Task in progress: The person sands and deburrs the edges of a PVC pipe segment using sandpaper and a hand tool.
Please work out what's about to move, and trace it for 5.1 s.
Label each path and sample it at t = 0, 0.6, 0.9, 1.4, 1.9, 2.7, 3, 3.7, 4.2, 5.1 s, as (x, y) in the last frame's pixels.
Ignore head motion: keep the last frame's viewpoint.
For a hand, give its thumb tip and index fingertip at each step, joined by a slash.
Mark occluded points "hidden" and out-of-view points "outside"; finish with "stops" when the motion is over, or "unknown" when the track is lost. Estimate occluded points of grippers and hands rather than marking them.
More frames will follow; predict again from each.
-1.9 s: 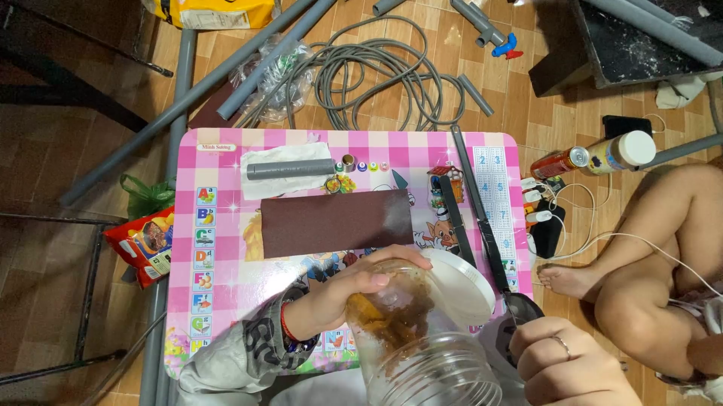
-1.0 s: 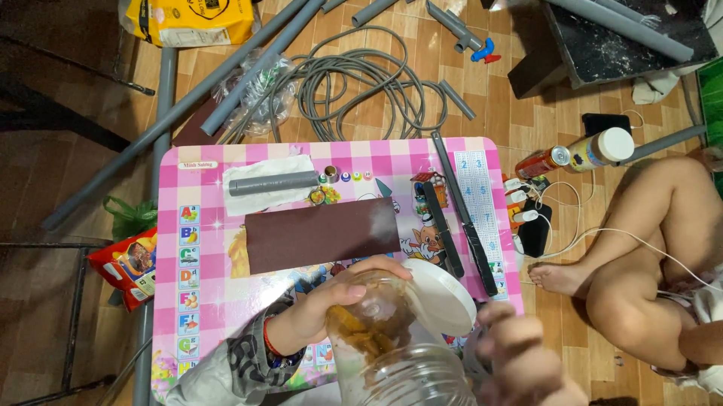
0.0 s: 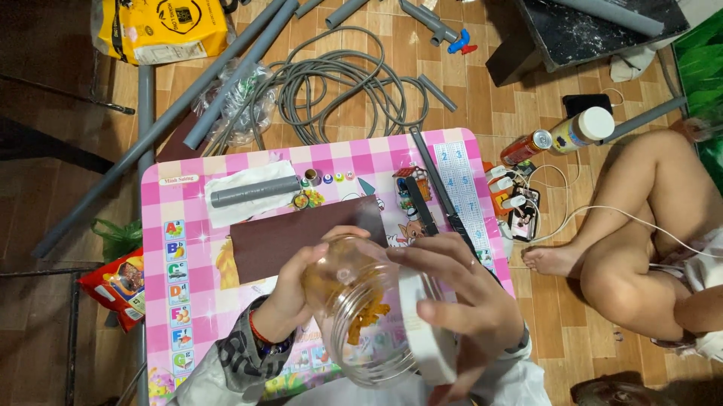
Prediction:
clear plastic snack jar: (359, 307) (375, 291) (378, 294) (624, 288) hidden hidden hidden hidden hidden hidden
white round jar lid: (427, 325) (424, 307) (428, 306) (665, 339) (532, 305) hidden hidden (523, 311) stops
black flat sanding file: (424, 211) (424, 211) (424, 211) (424, 211) (424, 211) (424, 211) (424, 211) (399, 186) (367, 215) (387, 197)
small gray PVC pipe ring: (402, 185) (402, 185) (402, 185) (402, 185) (402, 185) (402, 185) (402, 185) (368, 224) (363, 224) (357, 221)
left hand: (324, 249)/(366, 233) (346, 247)/(375, 243) (351, 253)/(376, 245) (402, 314)/(415, 295) (340, 290)/(346, 300) (474, 371)/(471, 366) (408, 284)/(406, 273) (359, 242)/(361, 212) (353, 232)/(360, 213) (348, 223)/(360, 206)
right hand: (436, 405)/(412, 311) (461, 397)/(455, 256) (419, 357)/(390, 318) (646, 337)/(695, 305) (516, 306)/(544, 290) (557, 47)/(554, 46) (445, 173)/(448, 153) (402, 214)/(399, 204) (386, 232)/(390, 222) (404, 217)/(409, 208)

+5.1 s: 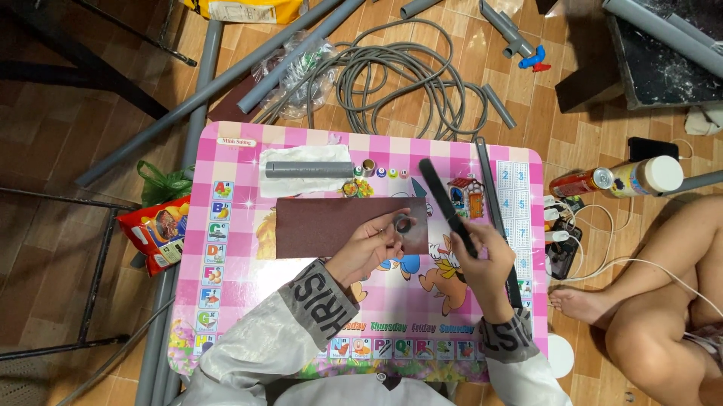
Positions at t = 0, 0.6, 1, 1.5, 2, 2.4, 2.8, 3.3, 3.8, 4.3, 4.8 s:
black flat sanding file: (448, 209) (432, 223) (411, 237) (436, 221) (414, 238) (410, 237) (420, 224) (440, 234) (415, 249) (432, 243) (432, 238)
small gray PVC pipe ring: (402, 224) (402, 227) (402, 228) (397, 231) (398, 235) (403, 228) (405, 227) (413, 237) (412, 236) hidden hidden
left hand: (394, 224)/(409, 210) (391, 225)/(407, 220) (396, 229)/(407, 226) (409, 242)/(400, 220) (399, 242)/(366, 208) (401, 241)/(358, 194) (405, 241)/(362, 196) (409, 247)/(406, 227) (402, 236)/(410, 222) (408, 241)/(416, 228) (405, 238)/(411, 223)
right hand: (454, 232)/(462, 224) (439, 240)/(447, 233) (422, 250)/(430, 239) (448, 242)/(452, 230) (427, 252)/(432, 242) (422, 250)/(430, 240) (428, 242)/(437, 234) (454, 257)/(454, 240) (423, 253)/(427, 239) (432, 247)/(435, 234) (442, 242)/(442, 232)

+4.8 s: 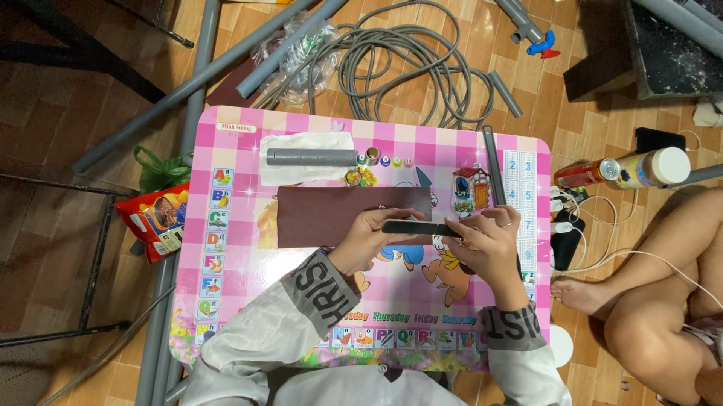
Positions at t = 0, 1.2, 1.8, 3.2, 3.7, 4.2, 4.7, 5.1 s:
black flat sanding file: (435, 229) (468, 226) (521, 216) (455, 219) (457, 219) (470, 234) (472, 241) (455, 237)
small gray PVC pipe ring: hidden (408, 230) (399, 224) (405, 218) (394, 216) (384, 223) (383, 226) (394, 240)
left hand: (406, 228)/(413, 212) (404, 219)/(415, 219) (387, 205)/(408, 209) (408, 229)/(407, 208) (398, 226)/(395, 208) (376, 218)/(392, 211) (372, 215)/(394, 220) (385, 222)/(402, 236)
right hand: (445, 233)/(445, 223) (512, 204)/(508, 209) (565, 204)/(550, 204) (520, 208)/(495, 215) (528, 209)/(504, 218) (528, 212)/(507, 225) (523, 217)/(506, 225) (502, 221)/(492, 225)

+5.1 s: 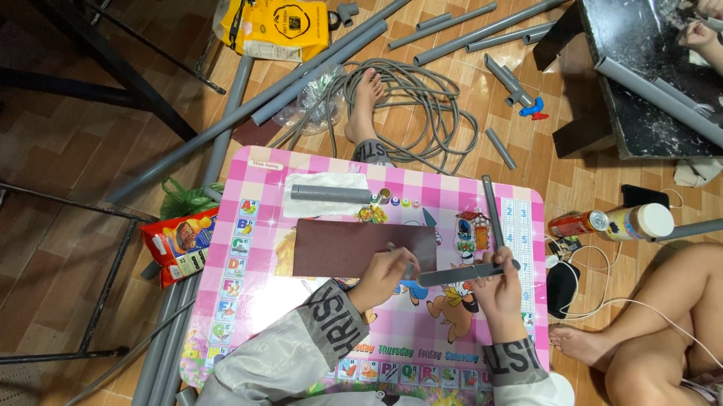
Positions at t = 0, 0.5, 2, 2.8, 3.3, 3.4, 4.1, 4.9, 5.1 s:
black flat sanding file: (467, 273) (467, 297) (448, 288) (447, 285) (446, 284) (446, 283) (444, 283) (445, 278) (446, 277)
small gray PVC pipe ring: (410, 272) (418, 300) (415, 291) (415, 287) (414, 286) stops
left hand: (403, 255)/(417, 269) (424, 282)/(425, 305) (423, 271)/(422, 297) (423, 266)/(424, 288) stops
right hand: (512, 259)/(503, 263) (507, 260)/(492, 263) (485, 255)/(473, 259) (487, 252)/(474, 257) (485, 251)/(473, 256) (487, 250)/(474, 255) (485, 250)/(471, 255) (488, 246)/(473, 252) (488, 245)/(473, 250)

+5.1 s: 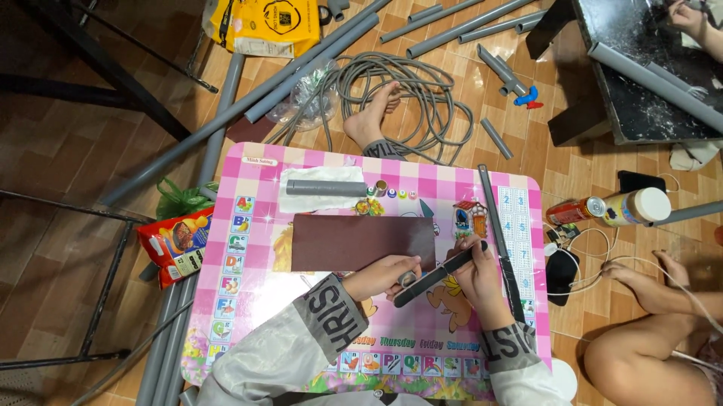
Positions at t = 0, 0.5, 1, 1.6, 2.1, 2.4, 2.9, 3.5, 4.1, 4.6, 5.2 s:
left hand: (416, 259)/(416, 281) (414, 254)/(415, 276) (411, 251)/(412, 274) (413, 255)/(417, 273) (414, 256)/(417, 275) (415, 256)/(418, 274) (415, 256)/(417, 275) (415, 255)/(417, 273) (414, 254)/(419, 272) (415, 255)/(419, 268) (415, 257)/(417, 266)
right hand: (481, 240)/(467, 246) (474, 245)/(463, 241) (460, 252)/(455, 243) (456, 253)/(449, 246) (458, 251)/(453, 245) stops

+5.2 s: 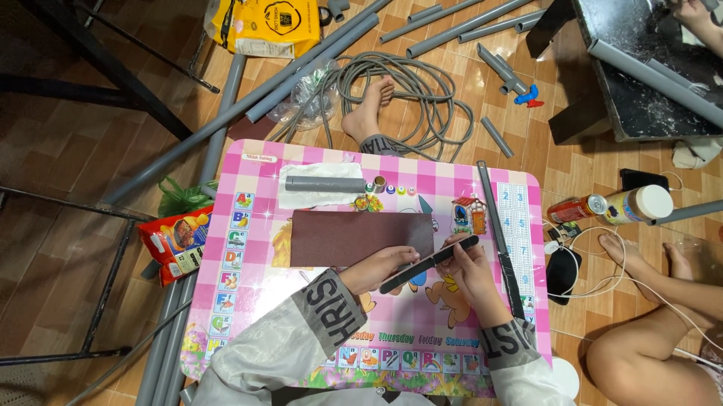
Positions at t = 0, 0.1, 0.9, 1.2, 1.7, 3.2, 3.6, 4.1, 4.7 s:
black flat sanding file: (429, 264) (429, 264) (427, 265) (427, 264) (426, 265) (460, 257) (439, 268) (435, 259) (433, 256)
small gray PVC pipe ring: (406, 268) (405, 269) (405, 268) (404, 267) (402, 270) (391, 260) (398, 257) (407, 258) (404, 259)
left hand: (414, 254)/(416, 263) (414, 254)/(416, 264) (412, 256)/(414, 263) (412, 256)/(412, 263) (413, 259)/(410, 266) (406, 264)/(400, 251) (408, 264)/(407, 249) (408, 272)/(402, 227) (406, 276)/(397, 224)
right hand: (458, 244)/(450, 240) (457, 244)/(449, 240) (455, 244)/(447, 240) (455, 244)/(446, 242) (454, 245)/(444, 242) (491, 236)/(480, 236) (467, 244)/(458, 244) (468, 242)/(459, 241) (466, 242)/(458, 237)

